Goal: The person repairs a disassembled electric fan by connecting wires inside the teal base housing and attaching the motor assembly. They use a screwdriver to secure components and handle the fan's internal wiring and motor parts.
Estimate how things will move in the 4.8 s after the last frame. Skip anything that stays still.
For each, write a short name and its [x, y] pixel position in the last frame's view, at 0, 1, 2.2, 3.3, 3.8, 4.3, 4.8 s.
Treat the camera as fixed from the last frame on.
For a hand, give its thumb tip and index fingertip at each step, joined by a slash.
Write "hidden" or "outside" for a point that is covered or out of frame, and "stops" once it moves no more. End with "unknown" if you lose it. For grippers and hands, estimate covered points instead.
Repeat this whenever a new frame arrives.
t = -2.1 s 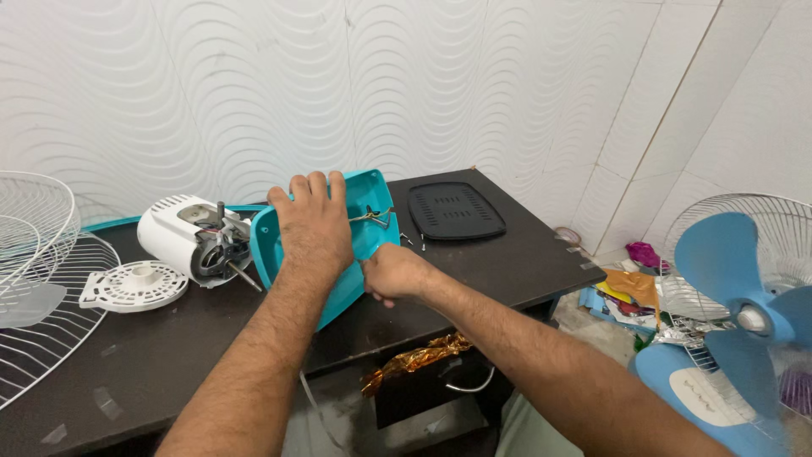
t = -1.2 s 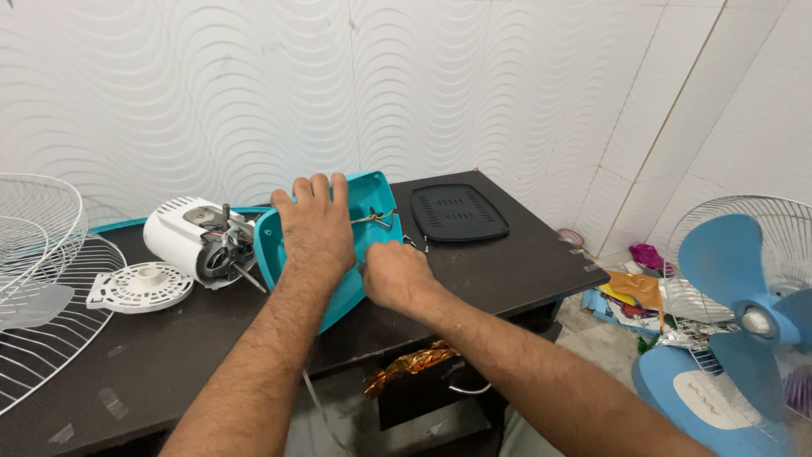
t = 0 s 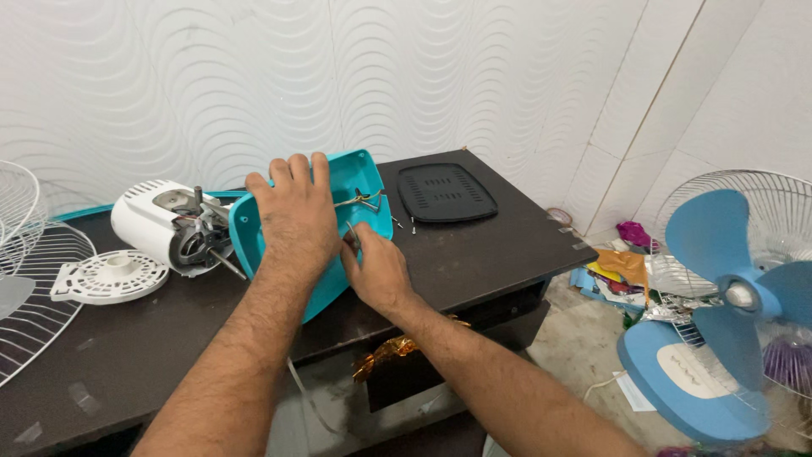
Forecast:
green screwdriver: [355, 244] [356, 242] [358, 250] [390, 247] [465, 211] [431, 221] [394, 232]
small white capacitor: hidden hidden hidden hidden hidden [330, 253] [372, 234]
left hand: [328, 228]/[311, 154] [324, 223]/[314, 158] [322, 221]/[313, 155] [321, 217]/[315, 153] [319, 217]/[313, 155] [321, 205]/[320, 164] [317, 216]/[323, 160]
right hand: [342, 246]/[351, 239] [344, 244]/[357, 246] [351, 253]/[358, 247] [380, 263]/[384, 260] [451, 212]/[446, 220] [339, 254]/[354, 242] [374, 231]/[369, 242]

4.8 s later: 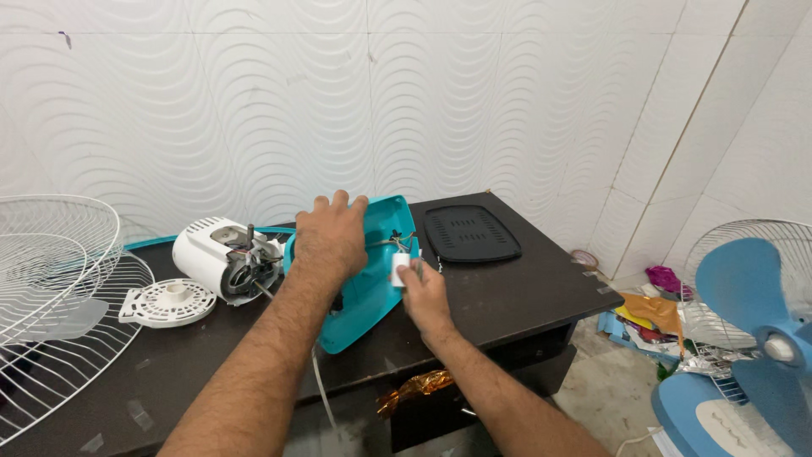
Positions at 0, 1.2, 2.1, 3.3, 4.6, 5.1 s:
teal fan base with stand: [363, 269] [361, 273] [350, 271] [363, 244] [354, 214] [359, 211]
green screwdriver: [420, 268] hidden [410, 263] hidden hidden [443, 238]
small white capacitor: [400, 269] [386, 251] [397, 250] hidden hidden hidden
left hand: [352, 252]/[359, 202] [361, 257]/[358, 204] [322, 229]/[298, 205] [353, 280]/[334, 254] [245, 288]/[225, 251] [288, 274]/[276, 248]
right hand: [401, 267]/[396, 277] [381, 266]/[380, 251] [399, 250]/[393, 250] [356, 311]/[370, 268] [382, 261]/[381, 244] [437, 234]/[432, 234]

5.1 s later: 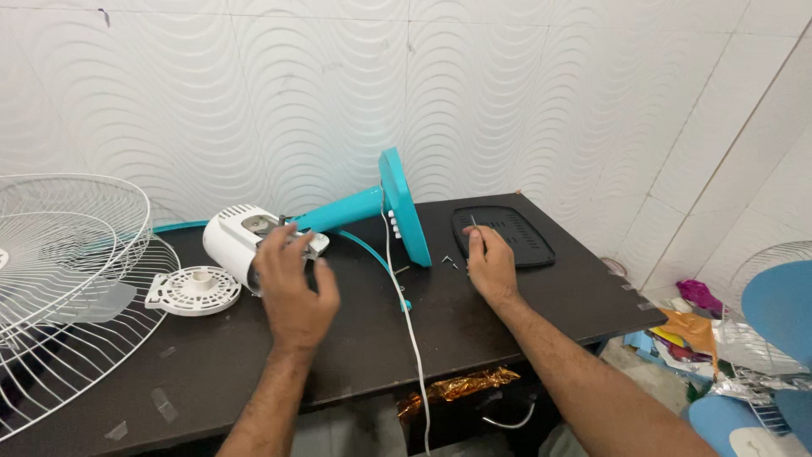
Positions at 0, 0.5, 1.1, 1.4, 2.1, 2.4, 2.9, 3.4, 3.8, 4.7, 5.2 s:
green screwdriver: [478, 236] [462, 247] [465, 274] [465, 276] [360, 272] [364, 292] [361, 292] [356, 294] [352, 293] [344, 285] [341, 293]
teal fan guard rim strip: [379, 258] [371, 248] [383, 263] [378, 255] [339, 267] [342, 269] [337, 279] stops
left hand: [321, 264]/[310, 237] [402, 296]/[400, 282] [396, 302]/[391, 279] [395, 301]/[386, 285] [313, 292]/[313, 280] [299, 299]/[300, 289] [306, 313]/[308, 297] [313, 320]/[320, 299] [306, 318]/[318, 300] [298, 315]/[308, 298] [292, 312]/[304, 294]
right hand: [472, 232]/[466, 230] [461, 263]/[448, 248] [446, 268]/[451, 268] [439, 264]/[438, 272] [378, 283]/[374, 276] [377, 289]/[366, 289] [369, 292]/[363, 288] [364, 292]/[356, 292] [359, 279]/[360, 289] [345, 280]/[344, 286] [342, 278]/[351, 289]

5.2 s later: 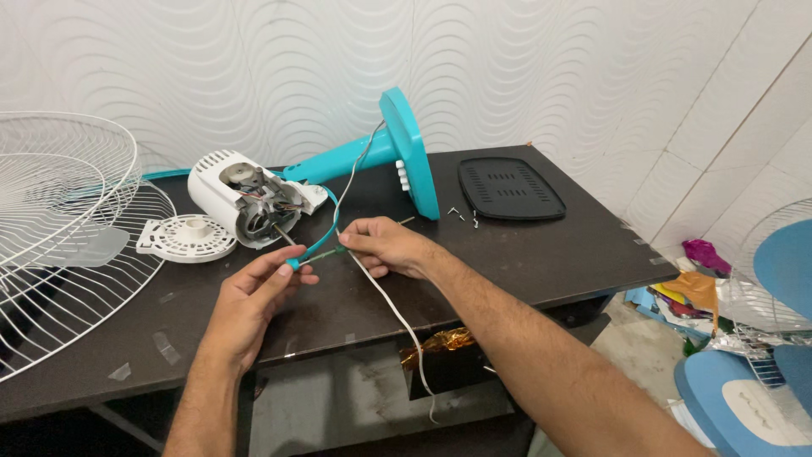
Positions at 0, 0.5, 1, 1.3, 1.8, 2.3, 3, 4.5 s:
green screwdriver: [339, 250] [338, 249] [340, 245] [343, 248] [342, 250] [340, 247] [331, 245] [287, 248]
left hand: [289, 268]/[301, 251] [284, 267]/[300, 250] [287, 266]/[300, 251] [287, 266]/[300, 251] [292, 268]/[305, 255] [283, 264]/[287, 257] [273, 257]/[269, 259] [281, 260]/[279, 272]
right hand: [340, 235]/[350, 246] [337, 235]/[349, 250] [343, 228]/[348, 248] [343, 227]/[350, 255] [346, 233]/[350, 245] [343, 235]/[346, 245] [340, 225]/[346, 255] [290, 241]/[298, 241]

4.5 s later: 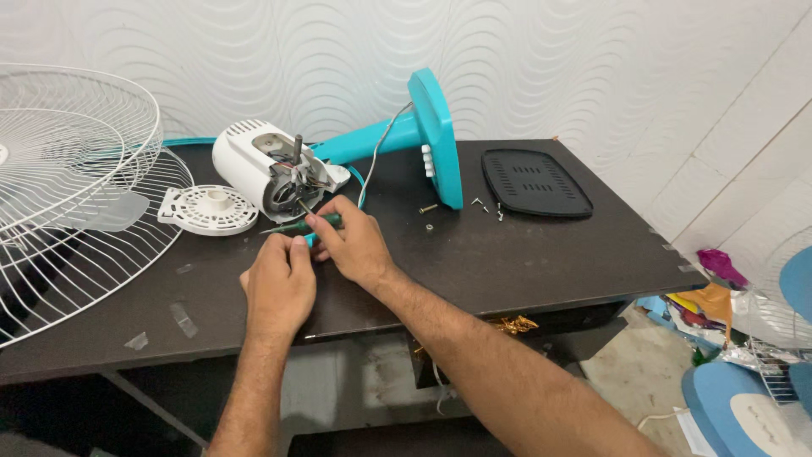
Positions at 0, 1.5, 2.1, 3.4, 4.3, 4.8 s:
green screwdriver: [308, 225] [328, 213] [329, 212] [350, 209] [421, 209] [528, 187]
teal fan guard rim strip: [362, 193] [365, 183] [366, 183] [371, 175] [401, 208] [401, 208]
left hand: [301, 237]/[298, 249] [318, 242]/[316, 259] [313, 240]/[309, 246] [360, 270]/[345, 265] [377, 228]/[363, 231] [483, 229]/[480, 225]
right hand: [311, 218]/[319, 219] [321, 207]/[334, 212] [322, 207]/[334, 213] [340, 205]/[347, 210] [426, 194]/[429, 206] [528, 193]/[528, 184]

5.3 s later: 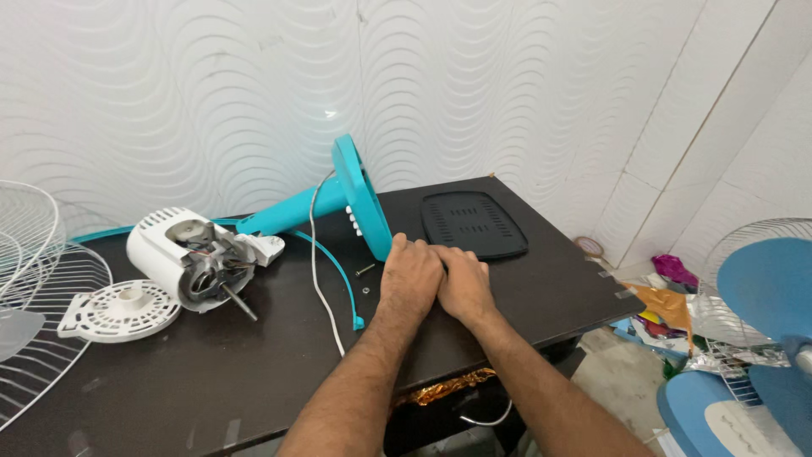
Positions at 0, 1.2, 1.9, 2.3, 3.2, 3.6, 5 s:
white fan motor assembly: [188, 256] [188, 256] [188, 256] [188, 256] [188, 256] [185, 251] [215, 205]
left hand: [430, 266]/[426, 262] [259, 338]/[232, 268] [253, 311]/[211, 247] [199, 324]/[131, 252] [135, 319]/[134, 288] [127, 327]/[137, 301] [262, 272]/[209, 263]
right hand: [434, 265]/[428, 248] [389, 291]/[395, 242] [346, 273]/[350, 232] [186, 317]/[169, 235] [233, 263]/[229, 215] [187, 301]/[244, 204] [220, 217]/[262, 181]

